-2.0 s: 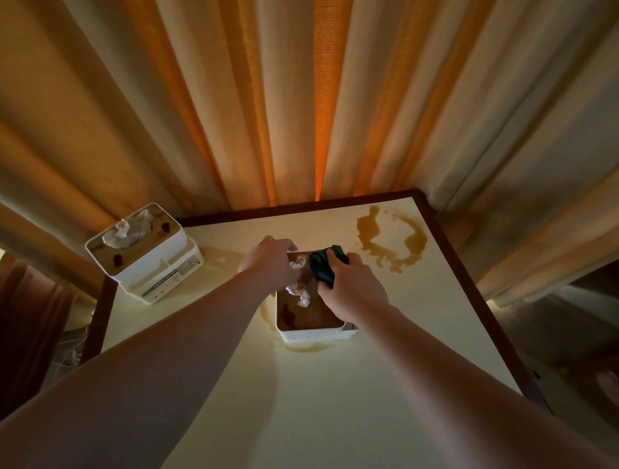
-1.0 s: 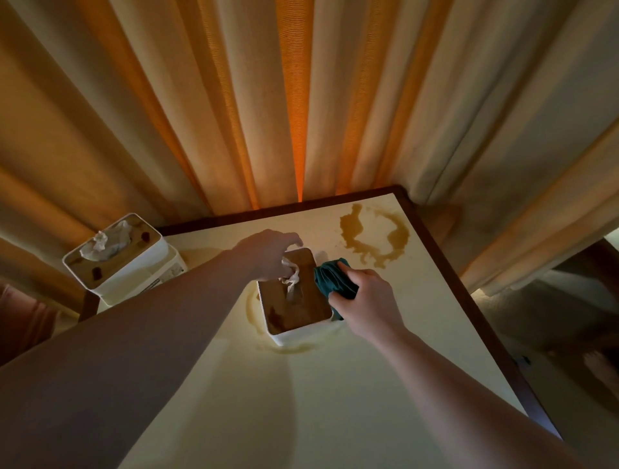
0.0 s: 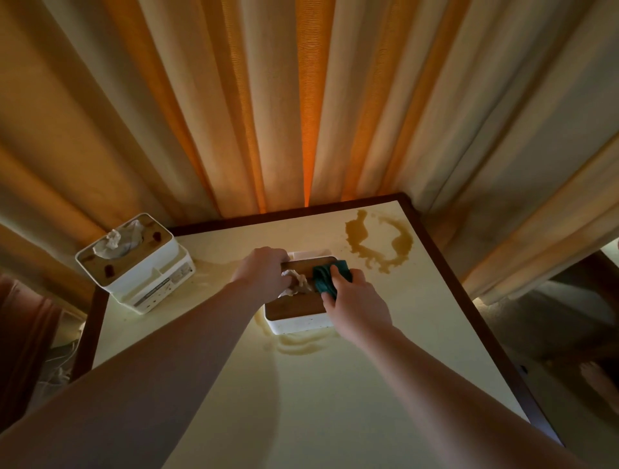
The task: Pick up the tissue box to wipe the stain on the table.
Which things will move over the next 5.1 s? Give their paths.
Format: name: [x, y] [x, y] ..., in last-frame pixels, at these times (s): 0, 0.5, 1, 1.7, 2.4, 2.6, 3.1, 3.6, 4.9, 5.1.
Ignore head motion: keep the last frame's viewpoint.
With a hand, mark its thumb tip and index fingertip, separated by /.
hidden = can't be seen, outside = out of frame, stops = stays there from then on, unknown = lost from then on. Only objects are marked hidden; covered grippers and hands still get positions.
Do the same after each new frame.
dark green cloth: [331, 278] [326, 263] [331, 279] [329, 271] [328, 272] [325, 263] [328, 271] [340, 282] [358, 294] [346, 287]
left hand: [292, 272]/[288, 259] [291, 273]/[288, 258] [294, 276]/[290, 260] [293, 276]/[289, 258] [295, 274]/[291, 256] [294, 271]/[288, 255] [294, 273]/[288, 255] [297, 275]/[277, 259] [309, 271]/[311, 249] [308, 271]/[312, 250]
right hand: [326, 286]/[336, 259] [321, 271]/[329, 244] [326, 287]/[333, 261] [323, 279]/[331, 252] [324, 280]/[332, 252] [321, 273]/[329, 245] [325, 279]/[333, 253] [355, 273]/[356, 261] [358, 297]/[364, 278] [349, 282]/[354, 272]

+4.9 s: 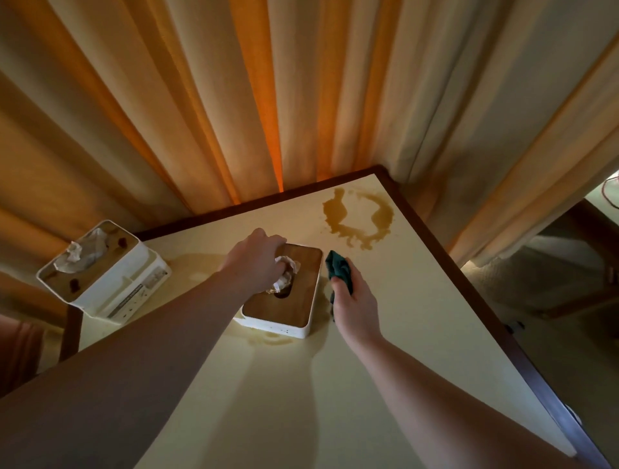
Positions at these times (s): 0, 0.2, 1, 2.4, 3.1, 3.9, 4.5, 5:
dark green cloth: [338, 275] [325, 269] [324, 265] [322, 281] [319, 280] [324, 308] [328, 313] [328, 314]
left hand: [285, 258]/[285, 234] [284, 258]/[286, 235] [284, 259]/[284, 236] [284, 260]/[285, 237] [285, 260]/[285, 237] [287, 259]/[282, 239] [282, 256]/[288, 239] [243, 311]/[323, 263]
right hand: [337, 277]/[342, 257] [326, 263]/[332, 252] [328, 261]/[327, 248] [325, 281]/[321, 264] [323, 278]/[326, 260] [334, 291]/[322, 279] [340, 295]/[329, 287] [340, 295]/[327, 287]

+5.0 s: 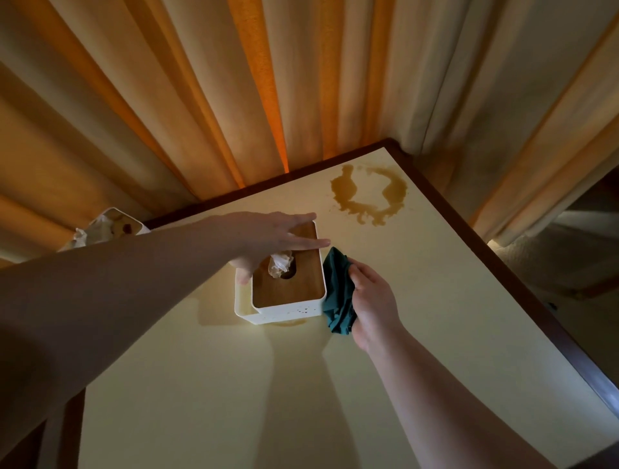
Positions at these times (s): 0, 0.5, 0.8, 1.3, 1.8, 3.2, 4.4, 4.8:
white tissue box with wooden lid: [282, 271] [289, 278] [289, 277] [289, 276] [289, 276] [290, 278] [298, 279] [304, 284]
dark green cloth: [339, 291] [344, 275] [339, 269] [333, 283] [340, 306] [339, 256] [350, 288] [350, 269]
left hand: [249, 290]/[330, 235] [288, 308]/[309, 223] [299, 307]/[299, 226] [301, 308]/[298, 228] [301, 307]/[299, 229] [300, 306]/[298, 229] [322, 302]/[287, 235] [336, 293]/[271, 262]
right hand: [351, 270]/[337, 263] [350, 251]/[346, 240] [343, 258]/[340, 240] [336, 282]/[337, 256] [349, 301]/[328, 301] [340, 246]/[334, 235] [355, 287]/[346, 268] [359, 252]/[345, 248]

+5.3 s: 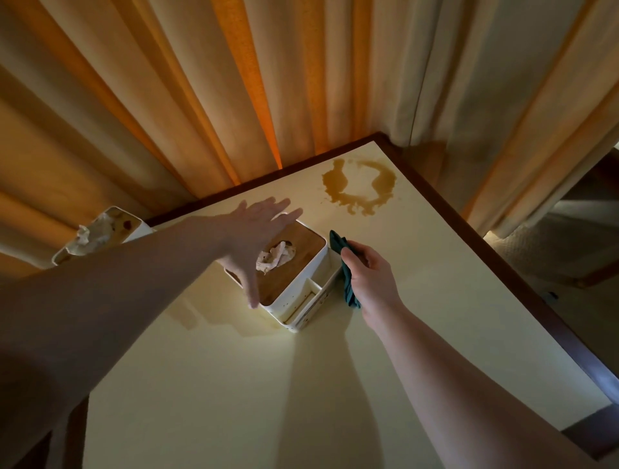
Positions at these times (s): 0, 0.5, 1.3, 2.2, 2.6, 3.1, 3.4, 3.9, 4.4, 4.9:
dark green cloth: [346, 268] [346, 264] [342, 262] [344, 255] [340, 297] [344, 269] [340, 296] [343, 281] [344, 251] [352, 277]
left hand: [266, 307]/[301, 209] [279, 312]/[307, 219] [293, 317]/[302, 217] [300, 317]/[302, 218] [300, 317]/[301, 218] [300, 317]/[301, 217] [299, 318]/[301, 217] [302, 316]/[301, 217] [302, 316]/[300, 218] [320, 285]/[259, 221]
right hand: [346, 249]/[342, 241] [348, 248]/[346, 238] [340, 257]/[342, 239] [344, 251]/[337, 237] [339, 296]/[337, 275] [343, 269]/[336, 254] [338, 293]/[334, 273] [344, 281]/[337, 264] [334, 239]/[332, 236] [351, 264]/[346, 257]

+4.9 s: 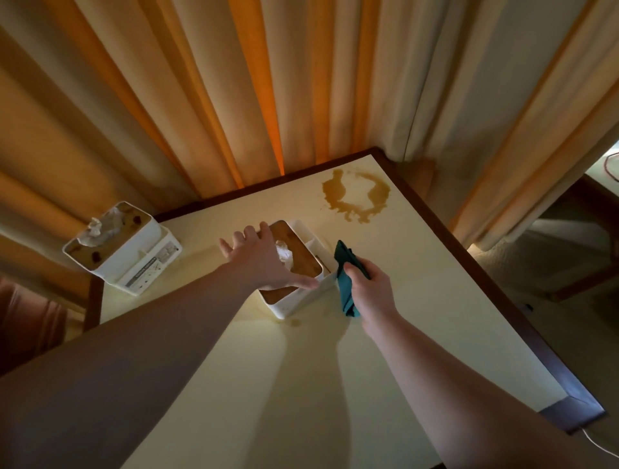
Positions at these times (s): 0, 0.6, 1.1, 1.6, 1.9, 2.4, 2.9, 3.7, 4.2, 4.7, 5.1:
white tissue box with wooden lid: [284, 267] [291, 273] [288, 282] [287, 281] [288, 282] [286, 283] [287, 282] [288, 281] [287, 281] [285, 283] [282, 283]
dark green cloth: [348, 278] [352, 281] [330, 297] [335, 262] [333, 280] [331, 264] [327, 307] [331, 295] [330, 256] [334, 304] [359, 303]
left hand: [321, 283]/[265, 223] [282, 310]/[311, 242] [307, 320]/[303, 246] [307, 320]/[306, 246] [308, 321]/[304, 244] [307, 323]/[303, 245] [308, 321]/[304, 244] [311, 319]/[305, 242] [309, 319]/[304, 245] [319, 309]/[295, 244] [307, 317]/[297, 245]
right hand: [348, 266]/[344, 259] [355, 266]/[348, 257] [330, 293]/[327, 275] [336, 254]/[332, 239] [331, 285]/[318, 270] [333, 253]/[324, 240] [328, 302]/[315, 286] [332, 286]/[314, 277] [334, 246]/[325, 235] [340, 292]/[327, 284] [371, 284]/[361, 279]

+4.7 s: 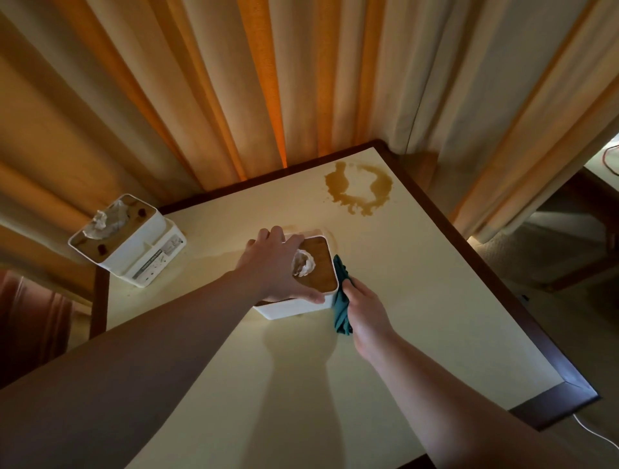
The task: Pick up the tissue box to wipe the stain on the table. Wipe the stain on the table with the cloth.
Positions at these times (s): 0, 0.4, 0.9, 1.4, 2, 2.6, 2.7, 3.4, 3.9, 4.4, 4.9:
white tissue box with wooden lid: [292, 275] [290, 275] [287, 278] [276, 290] [258, 292] [266, 287] [267, 289] [231, 293] [199, 335] [207, 342] [207, 342]
dark green cloth: [341, 295] [366, 294] [377, 310] [375, 320] stops
left hand: [326, 300]/[301, 237] [315, 308]/[303, 238] [338, 279]/[272, 237] [302, 322]/[283, 234] [264, 323]/[198, 281] [214, 296]/[175, 282] [214, 297]/[181, 285] [218, 324]/[156, 290] [159, 347]/[112, 341] [151, 353]/[97, 361] [276, 428]/[211, 426]
right hand: [346, 283]/[333, 275] [376, 276]/[366, 271] [360, 328]/[361, 294] [342, 287]/[341, 260] [257, 265]/[252, 245] [290, 319]/[292, 263] [293, 322]/[297, 257] [254, 293]/[244, 235] [200, 305]/[201, 261] [222, 292]/[226, 258] [347, 328]/[340, 298]

